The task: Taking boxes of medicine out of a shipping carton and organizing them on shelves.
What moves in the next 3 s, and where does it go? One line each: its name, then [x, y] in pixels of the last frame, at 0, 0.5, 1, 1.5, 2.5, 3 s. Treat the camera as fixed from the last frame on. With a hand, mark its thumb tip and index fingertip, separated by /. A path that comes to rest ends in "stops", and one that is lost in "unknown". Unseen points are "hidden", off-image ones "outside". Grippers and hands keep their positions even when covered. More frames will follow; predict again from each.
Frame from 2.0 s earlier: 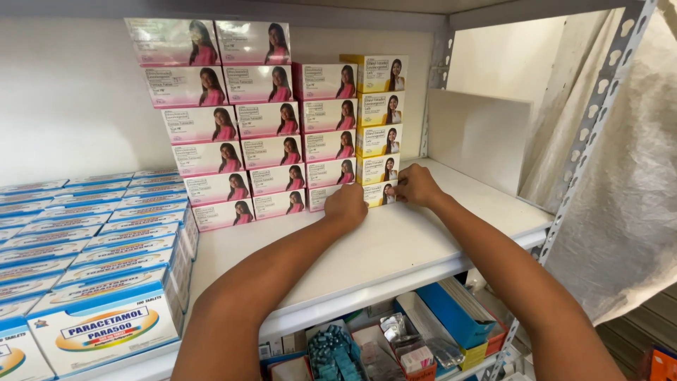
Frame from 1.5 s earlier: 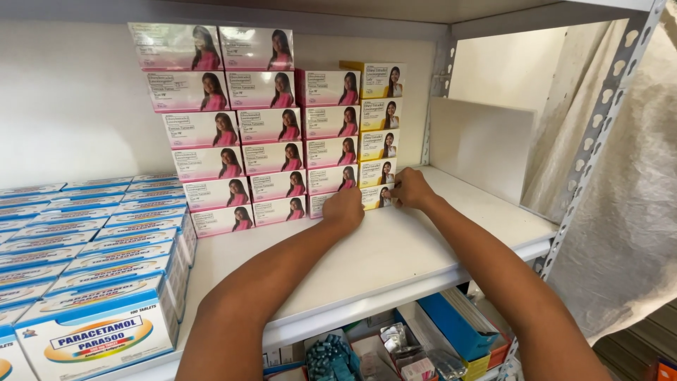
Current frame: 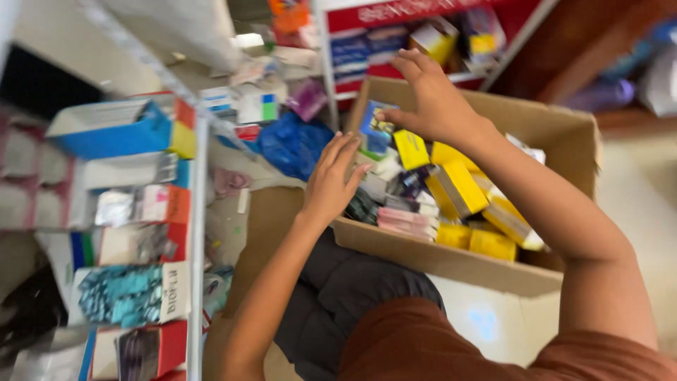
yellow Lady pill box bundle: [458, 188] [450, 178] [449, 170] [430, 175] [409, 167] [341, 151]
left hand: [368, 167]/[358, 139] [387, 174]/[380, 161] [398, 179]/[388, 161] [412, 162]/[402, 141] [400, 189]/[387, 152] [348, 191]/[320, 154]
right hand: [384, 120]/[396, 61] [434, 178]/[463, 148] [448, 183]/[461, 151] [447, 187]/[444, 154] [433, 187]/[431, 145] [377, 174]/[375, 137]

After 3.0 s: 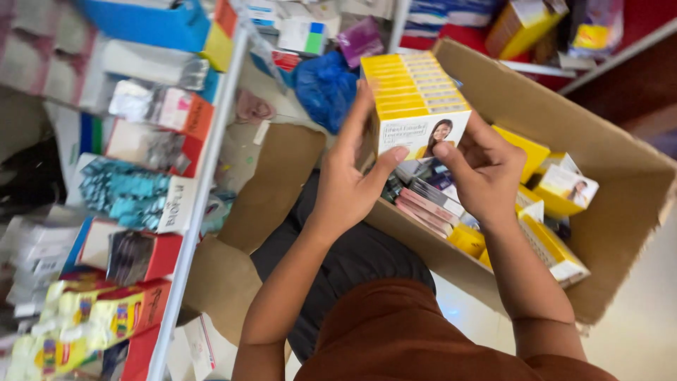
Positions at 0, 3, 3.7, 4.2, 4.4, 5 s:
yellow Lady pill box bundle: [523, 148] hidden [481, 140] [450, 167] [435, 158] [341, 160]
left hand: [405, 152]/[390, 99] [404, 164]/[396, 136] [398, 169]/[398, 143] [422, 200]/[422, 129] [408, 226]/[400, 131] [340, 199]/[315, 150]

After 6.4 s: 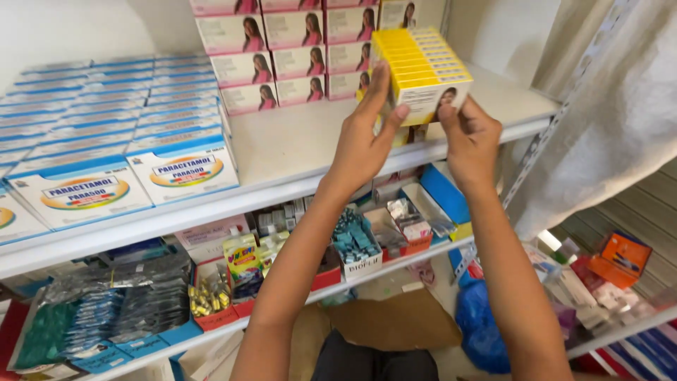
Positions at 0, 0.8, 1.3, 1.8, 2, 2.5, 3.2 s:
yellow Lady pill box bundle: [421, 74] [396, 79] [413, 98] hidden hidden hidden hidden
left hand: [405, 109]/[383, 64] [388, 97]/[365, 65] [541, 269]/[516, 198] outside outside outside/[602, 376] outside
right hand: [444, 105]/[437, 98] [418, 91]/[408, 87] [567, 247]/[604, 218] outside outside outside outside

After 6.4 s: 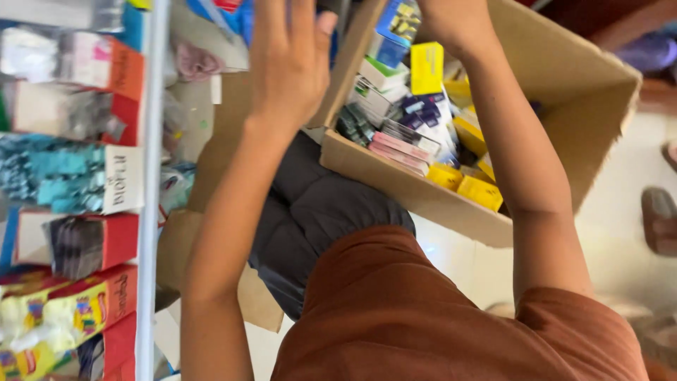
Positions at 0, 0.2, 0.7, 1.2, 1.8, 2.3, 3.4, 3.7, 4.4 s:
yellow Lady pill box bundle: [458, 89] [458, 89] [480, 62] [471, 65] [471, 76] [470, 75] [314, 45] outside hidden
left hand: [325, 23]/outside [399, 64]/[399, 21] [405, 83]/[406, 47] [405, 87]/[406, 48] [408, 88]/[402, 58] [412, 86]/[408, 69] [355, 110]/[321, 50] [204, 116]/[73, 33] unknown
right hand: outside/[438, 5] [479, 22]/[487, 20] [477, 90]/[501, 57] [456, 102]/[490, 62] [476, 106]/[495, 72] [453, 110]/[491, 72] [384, 116]/[426, 21] [276, 83]/outside unknown

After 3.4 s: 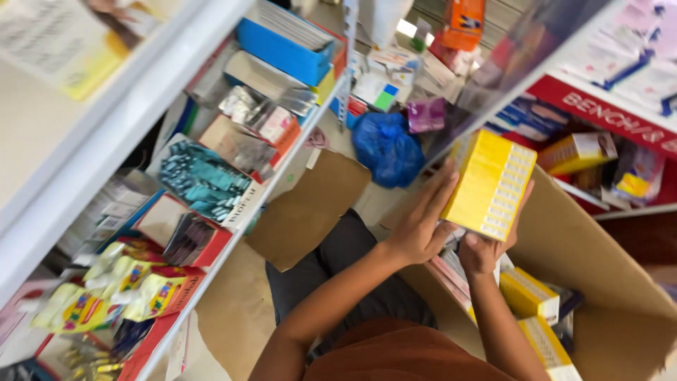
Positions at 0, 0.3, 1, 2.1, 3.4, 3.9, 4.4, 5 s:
yellow Lady pill box bundle: [489, 185] [409, 113] hidden outside outside stops
yellow Lady pill box bundle: [529, 294] [529, 294] [529, 294] [529, 294] [529, 294] [529, 294] [529, 294] [529, 255]
left hand: [460, 224]/[453, 173] [399, 197]/[366, 126] unknown
right hand: [474, 236]/[528, 183] [420, 184]/[452, 118] outside outside [432, 48]/outside [565, 220]/[544, 214] [481, 235]/[495, 231] [510, 270]/[532, 257]

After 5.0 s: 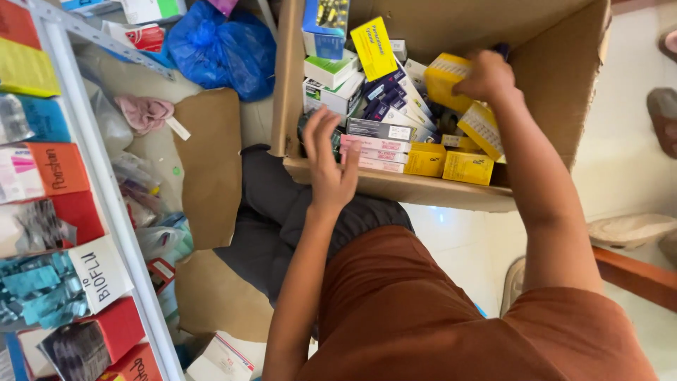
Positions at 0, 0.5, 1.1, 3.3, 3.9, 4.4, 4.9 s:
yellow Lady pill box bundle: [453, 81] [405, 111] [369, 136] hidden hidden hidden hidden
left hand: [353, 141]/[338, 116] [394, 130]/[348, 96] [348, 129]/[330, 102] unknown
right hand: [457, 95]/[474, 60] [416, 128]/[428, 27] [398, 138]/[417, 76] unknown

